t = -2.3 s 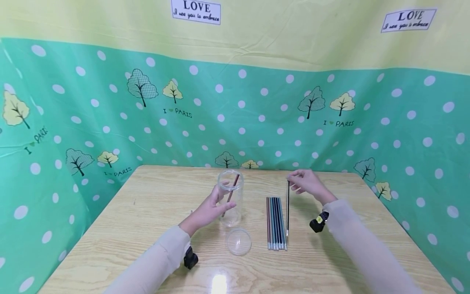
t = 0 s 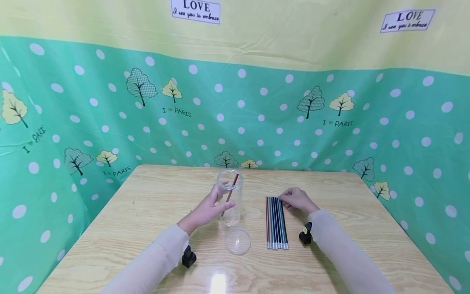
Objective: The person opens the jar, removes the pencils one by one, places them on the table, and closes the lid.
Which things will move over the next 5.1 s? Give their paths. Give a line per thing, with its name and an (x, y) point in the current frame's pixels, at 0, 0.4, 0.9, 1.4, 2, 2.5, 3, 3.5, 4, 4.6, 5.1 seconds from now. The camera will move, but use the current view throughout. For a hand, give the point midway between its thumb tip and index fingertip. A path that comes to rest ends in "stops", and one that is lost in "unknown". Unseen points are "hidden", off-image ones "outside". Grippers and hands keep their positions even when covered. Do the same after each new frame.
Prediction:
right hand: (279, 200) (279, 199) (279, 200) (279, 200) (279, 199) (281, 195) (280, 188) (272, 183) (260, 180) (248, 176) (235, 173)

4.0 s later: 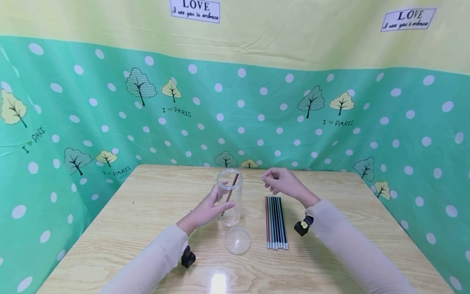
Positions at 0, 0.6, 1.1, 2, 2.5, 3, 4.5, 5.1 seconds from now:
red striped pencil: (230, 193) (230, 193) (230, 193) (230, 194) (229, 193) (228, 192) (235, 178) (241, 172)
right hand: (260, 180) (248, 176) (235, 173) (231, 175) (231, 174) (231, 173) (247, 158) (256, 152)

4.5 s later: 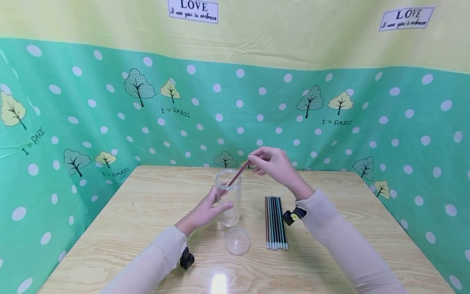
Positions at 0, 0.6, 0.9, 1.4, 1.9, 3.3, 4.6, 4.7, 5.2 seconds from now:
red striped pencil: (234, 179) (240, 172) (243, 170) (247, 167) (253, 163) (280, 165) (288, 185) (289, 187) (291, 198)
right hand: (246, 158) (255, 153) (260, 149) (266, 147) (274, 142) (297, 137) (296, 152) (295, 154) (292, 166)

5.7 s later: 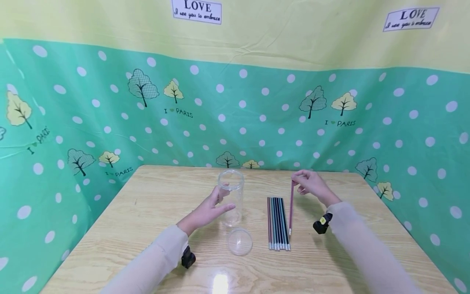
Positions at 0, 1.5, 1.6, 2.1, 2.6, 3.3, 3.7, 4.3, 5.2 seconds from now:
red striped pencil: (292, 209) (288, 223) stops
right hand: (291, 178) (283, 201) (282, 200) (282, 200) (282, 200) (280, 192) (271, 194) (254, 210) (237, 244)

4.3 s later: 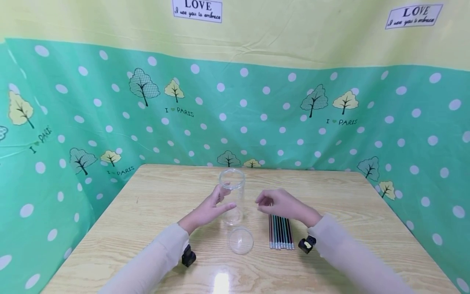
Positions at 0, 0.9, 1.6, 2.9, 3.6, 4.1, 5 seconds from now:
clear round plastic jar lid: (241, 241) (241, 241) (244, 242) (253, 211) (251, 194) (246, 183) (232, 176)
right hand: (255, 209) (238, 243) (239, 243) (248, 212) (245, 197) (242, 186) (228, 179)

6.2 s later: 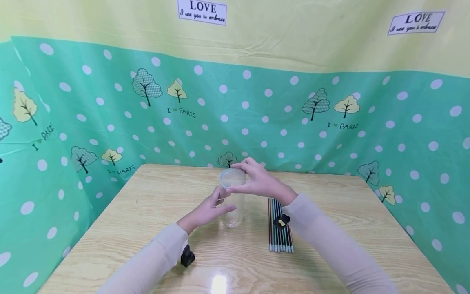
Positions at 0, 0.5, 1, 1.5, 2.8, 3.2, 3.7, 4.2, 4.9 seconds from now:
right hand: (226, 180) (226, 176) (230, 176) (231, 177) (228, 172) (232, 171) (232, 175) (232, 176) (229, 179)

